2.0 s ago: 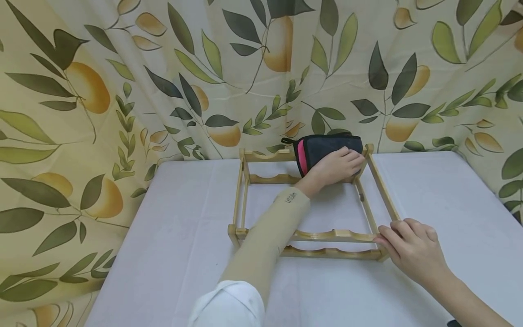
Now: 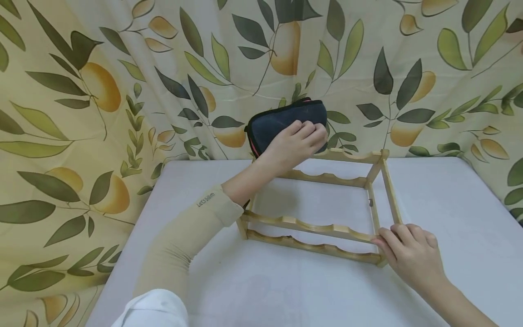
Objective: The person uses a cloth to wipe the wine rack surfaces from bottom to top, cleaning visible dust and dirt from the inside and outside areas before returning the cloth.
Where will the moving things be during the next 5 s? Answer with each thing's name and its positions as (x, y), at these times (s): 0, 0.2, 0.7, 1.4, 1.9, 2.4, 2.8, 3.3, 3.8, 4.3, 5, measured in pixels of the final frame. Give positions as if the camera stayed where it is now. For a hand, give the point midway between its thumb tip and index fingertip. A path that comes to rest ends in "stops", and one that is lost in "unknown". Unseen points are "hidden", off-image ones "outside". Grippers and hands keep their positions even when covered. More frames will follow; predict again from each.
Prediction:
dark blue and pink cleaning cloth: (286, 125) (270, 121) (235, 134) (209, 156) (203, 160) (200, 162) stops
wooden wine rack: (315, 204) (313, 205) (313, 204) (312, 202) (312, 201) (312, 201) (312, 202) (315, 202) (317, 204) (317, 203) (323, 192)
left hand: (328, 133) (311, 126) (274, 135) (246, 150) (239, 156) (234, 157) (232, 158) (229, 159) (231, 159) stops
right hand: (388, 239) (385, 240) (378, 241) (366, 239) (365, 240) (398, 223) (392, 210) (387, 216) (379, 232) (362, 247) (334, 236)

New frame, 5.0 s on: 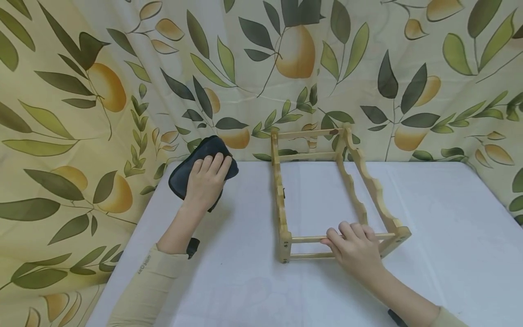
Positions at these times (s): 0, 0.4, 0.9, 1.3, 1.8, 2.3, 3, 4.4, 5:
dark blue and pink cleaning cloth: (203, 166) (206, 167) (207, 168) (208, 170) (210, 169) (210, 169) (214, 167) (305, 127) (310, 140)
wooden wine rack: (327, 194) (323, 193) (322, 193) (322, 193) (323, 194) (315, 197) (301, 205) stops
left hand: (237, 162) (241, 163) (241, 165) (242, 166) (244, 166) (243, 164) (248, 162) (340, 135) (346, 147)
right hand: (337, 239) (326, 238) (348, 221) (371, 224) (372, 241) (366, 249) (349, 263) (353, 216) (353, 216)

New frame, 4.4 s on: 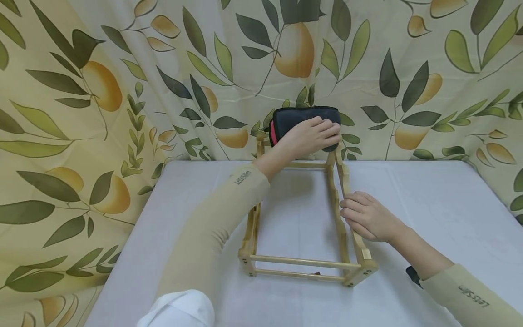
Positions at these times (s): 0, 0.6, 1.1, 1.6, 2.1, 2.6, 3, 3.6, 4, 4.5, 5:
dark blue and pink cleaning cloth: (305, 126) (310, 140) (308, 142) (305, 144) (303, 144) (303, 145) (295, 145) (303, 147) (298, 147) (295, 147) (301, 149)
left hand: (340, 135) (346, 146) (344, 148) (337, 147) (335, 145) (335, 146) (329, 147) (333, 156) (331, 153) (328, 154) (335, 153)

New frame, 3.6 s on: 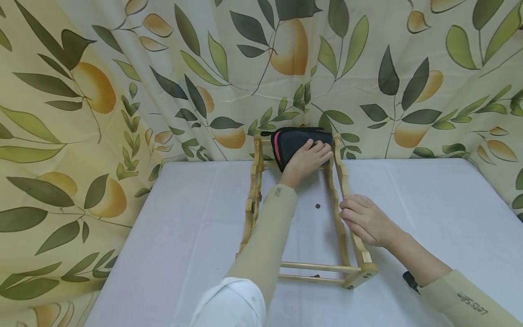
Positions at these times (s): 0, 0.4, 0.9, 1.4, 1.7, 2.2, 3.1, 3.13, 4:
dark blue and pink cleaning cloth: (301, 147) (297, 147) (293, 147) (299, 148) (291, 148) (301, 148) (310, 119) (310, 118) (216, 153)
left hand: (332, 155) (330, 152) (327, 153) (334, 153) (327, 151) (335, 155) (348, 128) (349, 127) (258, 158)

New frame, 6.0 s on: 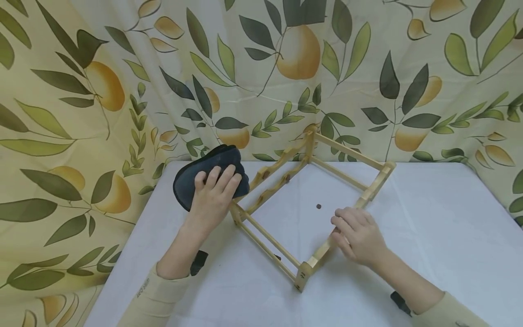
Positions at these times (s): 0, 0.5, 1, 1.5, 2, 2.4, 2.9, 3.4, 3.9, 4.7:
dark blue and pink cleaning cloth: (210, 178) (210, 178) (212, 179) (211, 179) (212, 178) (213, 176) (217, 172) (253, 147) (279, 152) (277, 150)
wooden wine rack: (309, 203) (309, 203) (310, 202) (310, 203) (314, 201) (316, 198) (318, 195) stops
left hand: (247, 181) (246, 182) (248, 182) (246, 182) (246, 182) (247, 179) (252, 174) (288, 151) (314, 157) (307, 158)
right hand: (344, 225) (373, 193) (372, 194) (373, 197) (370, 207) (361, 213) (360, 218) stops

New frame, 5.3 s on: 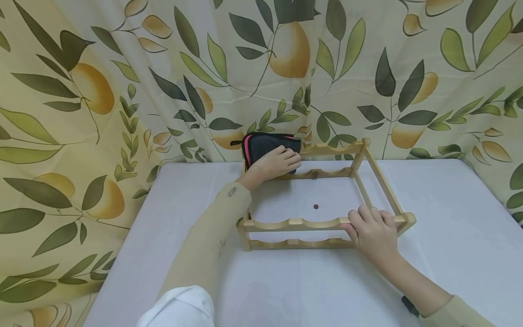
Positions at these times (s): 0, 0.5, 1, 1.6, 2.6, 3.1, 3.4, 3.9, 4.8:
dark blue and pink cleaning cloth: (271, 151) (269, 152) (272, 151) (265, 152) (269, 153) (284, 160) (286, 162) (301, 161) (301, 169)
wooden wine rack: (317, 196) (316, 196) (316, 196) (316, 196) (314, 197) (311, 199) (310, 200) stops
left hand: (302, 162) (301, 162) (304, 165) (297, 164) (301, 165) (320, 174) (323, 178) (337, 182) (336, 190)
right hand: (357, 223) (356, 223) (356, 223) (357, 222) (353, 225) (348, 229) (347, 232) (343, 236) (381, 227)

